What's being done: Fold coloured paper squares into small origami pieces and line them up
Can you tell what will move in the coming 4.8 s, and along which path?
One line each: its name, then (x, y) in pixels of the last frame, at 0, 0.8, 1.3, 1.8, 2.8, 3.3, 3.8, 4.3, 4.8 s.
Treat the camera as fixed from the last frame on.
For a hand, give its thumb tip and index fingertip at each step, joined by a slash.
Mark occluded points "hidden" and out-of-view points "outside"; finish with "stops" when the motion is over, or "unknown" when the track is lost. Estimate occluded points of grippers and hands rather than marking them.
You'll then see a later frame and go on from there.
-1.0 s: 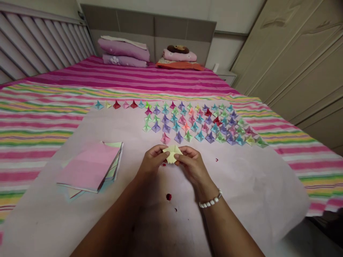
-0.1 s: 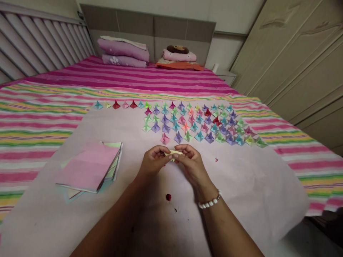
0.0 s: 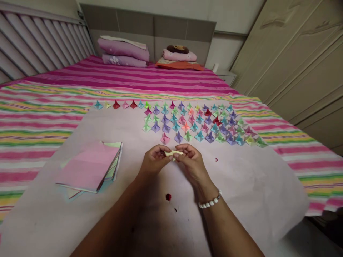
left hand: (175, 157)/(169, 151) (167, 146)/(170, 152) (167, 146)/(163, 158) (168, 148)/(171, 146) (175, 155)/(175, 148) (169, 157)/(172, 156) (174, 156)/(176, 155) (171, 151)/(167, 145) (172, 150)/(171, 152)
right hand: (174, 154)/(177, 147) (176, 152)/(176, 140) (176, 152)/(177, 142) (178, 148)/(175, 146) (175, 154)/(174, 148) (176, 155)/(172, 151) (178, 149)/(176, 148) (170, 157)/(172, 153) (169, 156)/(174, 161)

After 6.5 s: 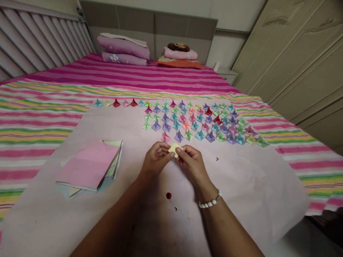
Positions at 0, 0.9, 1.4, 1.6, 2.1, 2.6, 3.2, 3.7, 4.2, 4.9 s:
yellow origami piece: (174, 149) (173, 152) (173, 153) (173, 153) (173, 152) (174, 150) (174, 147) (175, 155) (173, 152) (173, 156)
left hand: (175, 153)/(168, 149) (175, 154)/(170, 151) (172, 154)/(170, 152) (172, 154)/(171, 153) (174, 153)/(167, 154) (175, 151)/(172, 151) (176, 152)/(173, 154) (176, 154)/(176, 158) (172, 151)/(172, 151) (172, 155)/(171, 153)
right hand: (176, 148)/(177, 155) (174, 154)/(175, 150) (174, 154)/(175, 152) (175, 156)/(176, 154) (175, 153)/(174, 152) (175, 152)/(177, 155) (176, 150)/(178, 153) (175, 156)/(173, 150) stops

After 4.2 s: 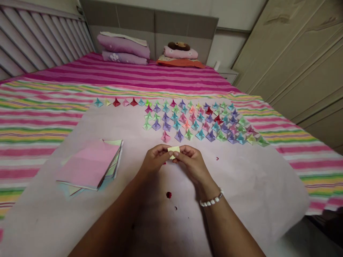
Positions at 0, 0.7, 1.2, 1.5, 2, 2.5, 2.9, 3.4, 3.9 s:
left hand: (172, 151)/(172, 150) (172, 154)/(171, 153) (174, 154)/(168, 154) (175, 155)/(168, 154) (175, 151)/(173, 154) (170, 148)/(167, 158) (168, 147)/(168, 148) (173, 155)/(177, 151) (170, 155)/(173, 154)
right hand: (174, 152)/(175, 152) (175, 154)/(176, 152) (176, 155)/(175, 154) (176, 151)/(175, 153) (175, 152)/(177, 153) (172, 153)/(176, 159) (178, 150)/(184, 156) (178, 150)/(184, 156) (178, 150)/(179, 150)

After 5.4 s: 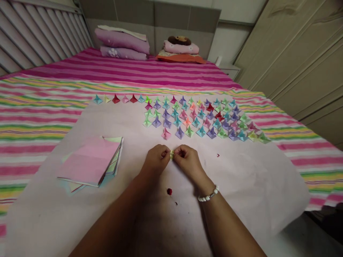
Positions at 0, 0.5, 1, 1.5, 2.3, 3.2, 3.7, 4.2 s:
yellow origami piece: (172, 154) (172, 155) (172, 153) (172, 155) (172, 155) (171, 147) (180, 132) (143, 117)
left hand: (167, 155)/(169, 155) (168, 152)/(169, 153) (166, 154)/(169, 151) (166, 152)/(169, 150) (167, 155)/(172, 155) (164, 148)/(169, 143) (183, 170)/(178, 158) (179, 168)/(178, 159)
right hand: (175, 155)/(174, 156) (175, 155)/(174, 156) (178, 156)/(175, 155) (178, 156)/(175, 155) (179, 157)/(176, 156) (179, 153)/(179, 156) (183, 140)/(189, 139) (154, 124)/(158, 121)

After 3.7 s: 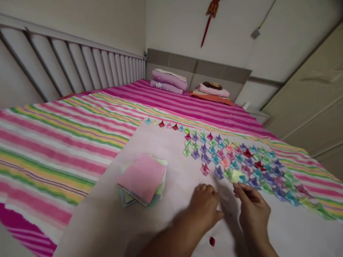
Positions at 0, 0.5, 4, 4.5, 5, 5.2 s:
yellow origami piece: (236, 176) (206, 153) (182, 134) stops
pink paper square: (143, 177) (143, 177) (141, 174) (143, 166) (195, 152) (222, 154)
right hand: (234, 184)/(238, 184) (206, 159)/(209, 156) (151, 195)/(144, 192) (156, 175)/(153, 180) (217, 158)/(218, 165) (249, 169)/(246, 174)

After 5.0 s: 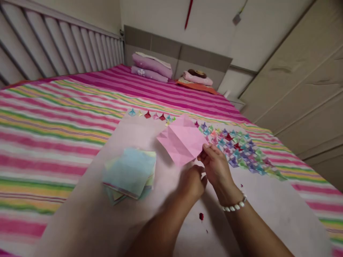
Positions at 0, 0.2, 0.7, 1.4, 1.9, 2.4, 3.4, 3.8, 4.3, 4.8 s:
pink paper square: (182, 141) (208, 140) (199, 159) (203, 158) (212, 163) (209, 163) (197, 160) (199, 160) (202, 157) (201, 160)
right hand: (203, 144)/(204, 151) (231, 151)/(228, 155) (221, 173)/(216, 170) (220, 169)/(221, 161) (225, 163)/(224, 160) (221, 163)/(221, 156) (219, 163)/(214, 159) (209, 174)/(207, 165) (212, 169)/(212, 168) (212, 167)/(212, 167)

